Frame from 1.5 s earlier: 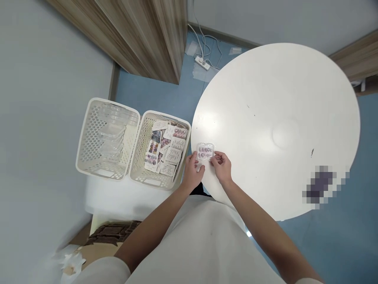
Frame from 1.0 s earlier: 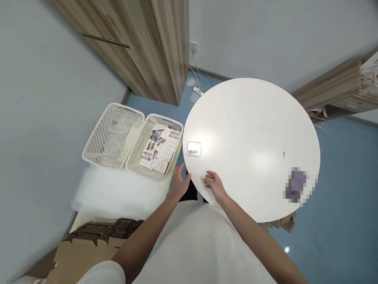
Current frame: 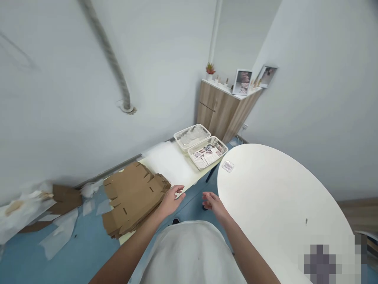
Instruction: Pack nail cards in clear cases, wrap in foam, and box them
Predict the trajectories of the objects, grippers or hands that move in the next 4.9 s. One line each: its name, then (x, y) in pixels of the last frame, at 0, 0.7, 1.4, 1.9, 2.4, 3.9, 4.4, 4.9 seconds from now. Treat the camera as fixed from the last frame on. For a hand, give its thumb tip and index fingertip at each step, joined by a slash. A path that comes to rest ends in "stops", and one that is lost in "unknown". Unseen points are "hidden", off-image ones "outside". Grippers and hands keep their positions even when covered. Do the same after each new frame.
white foam sheet: (170, 163) (170, 163) (168, 162) (169, 163) (176, 164) (261, 213) (255, 216) (258, 216)
left hand: (185, 193)/(185, 189) (166, 186)/(167, 183) (177, 170)/(174, 172) (176, 171)/(174, 172) unknown
right hand: (208, 192)/(203, 194) (180, 183)/(181, 184) (178, 172)/(178, 166) (183, 169)/(180, 167) (188, 169)/(183, 157) (272, 241)/(280, 232) (264, 244)/(270, 231) (266, 244)/(272, 234)

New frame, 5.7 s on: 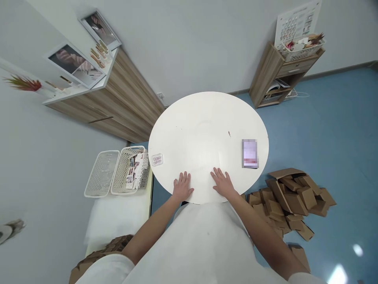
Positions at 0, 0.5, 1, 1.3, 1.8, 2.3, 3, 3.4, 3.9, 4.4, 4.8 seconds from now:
clear plastic case with nail card: (157, 159) (157, 159) (157, 159) (157, 161) (164, 160) (195, 165) (202, 176) stops
left hand: (192, 188)/(190, 175) (187, 191)/(183, 177) (154, 172)/(151, 166) (152, 167)/(152, 162) (159, 168)/(159, 163) (191, 176)/(190, 168) (197, 188)/(198, 179) (194, 195)/(197, 188) (192, 187)/(195, 188) (192, 179)/(193, 182) (193, 178)/(199, 175)
right hand: (215, 186)/(210, 173) (208, 181)/(206, 169) (172, 175)/(174, 165) (155, 168)/(162, 160) (160, 172)/(168, 160) (196, 180)/(200, 166) (207, 190)/(207, 179) (210, 194)/(208, 192) (206, 193)/(207, 187) (211, 179)/(211, 182) (211, 180)/(205, 182)

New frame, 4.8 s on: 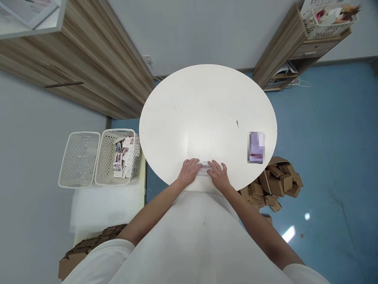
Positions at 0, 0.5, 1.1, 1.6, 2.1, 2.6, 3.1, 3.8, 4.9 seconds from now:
white foam sheet: (204, 158) (205, 158) (200, 167) (200, 166) (199, 167) (200, 167) (203, 167) (204, 164) (193, 165)
left hand: (195, 170)/(202, 167) (200, 177)/(203, 169) (197, 192)/(198, 185) (194, 176)/(195, 172) (190, 174)/(192, 170) (198, 190)/(201, 174) (199, 181)/(202, 174) (200, 183)/(206, 175) unknown
right hand: (214, 173)/(207, 174) (206, 177)/(205, 170) (202, 192)/(203, 186) (204, 175)/(204, 171) (204, 173)/(204, 170) (200, 190)/(201, 175) (216, 178)/(225, 170) (213, 175)/(213, 172) (198, 184)/(198, 173)

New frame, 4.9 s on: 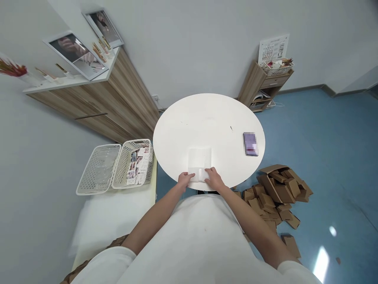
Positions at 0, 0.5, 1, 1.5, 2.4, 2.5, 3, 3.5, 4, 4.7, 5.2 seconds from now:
white foam sheet: (200, 166) (200, 166) (205, 163) (205, 166) (206, 175) (206, 171) (207, 169) (207, 170) (207, 169) (171, 157) (165, 153)
right hand: (206, 180)/(205, 170) (207, 181)/(205, 170) (206, 181)/(204, 172) (207, 174)/(205, 171) (211, 184)/(207, 182) (211, 176)/(209, 180) (210, 176)/(213, 168) (212, 179)/(214, 167) (211, 182)/(210, 173) (174, 167)/(176, 157) (169, 166)/(170, 154)

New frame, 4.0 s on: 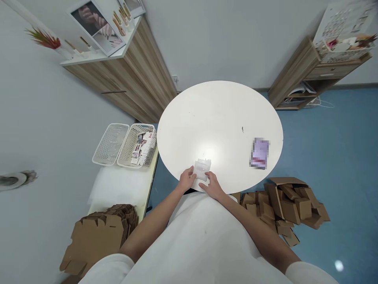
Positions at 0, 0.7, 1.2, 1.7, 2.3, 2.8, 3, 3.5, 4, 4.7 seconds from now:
white foam sheet: (202, 170) (170, 148) (166, 143) stops
brown cardboard box blank: (94, 243) (94, 243) (94, 243) (94, 243) (94, 243) (94, 243) (94, 243) (100, 247) (92, 251) (84, 253)
left hand: (195, 175)/(193, 167) (169, 159)/(166, 150) (162, 154)/(161, 145) (164, 157)/(159, 149) (159, 177)/(159, 171) (124, 221)/(123, 211) (110, 247)/(109, 239) (120, 250)/(120, 247) (114, 253)/(119, 248) (108, 267)/(113, 260)
right hand: (201, 185)/(205, 174) (170, 160)/(175, 149) (166, 157)/(170, 145) (170, 158)/(178, 147) (174, 176)/(173, 168) (148, 199)/(147, 194) (134, 211)/(131, 206) (124, 233)/(118, 232) (124, 244)/(119, 243) (98, 239)/(100, 228)

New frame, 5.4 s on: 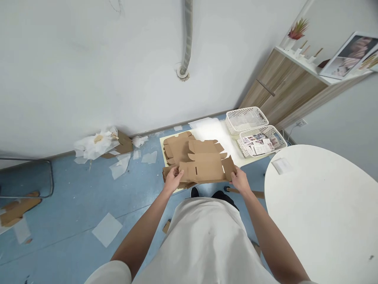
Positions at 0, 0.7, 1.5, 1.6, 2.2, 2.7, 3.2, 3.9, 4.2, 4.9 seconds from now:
brown cardboard box blank: (205, 163) (279, 194) (301, 225) (305, 227) (309, 225) (301, 224) (301, 222) (293, 218) (290, 215) (291, 215)
left hand: (183, 171)/(179, 166) (258, 185)/(258, 180) (290, 204)/(290, 202) (289, 201)/(290, 199) (278, 220)/(290, 220) (281, 219)/(291, 218) (289, 218)/(310, 213) (276, 216)/(299, 208) (270, 198)/(276, 188) (283, 206)/(281, 204)
right hand: (232, 174)/(230, 165) (321, 237)/(304, 230) (327, 274)/(322, 264) (328, 274)/(324, 265) (336, 279)/(338, 280) (339, 254)/(337, 254) (337, 247)/(327, 242) (285, 241)/(306, 231) (284, 239)/(303, 230) (279, 231)/(301, 223)

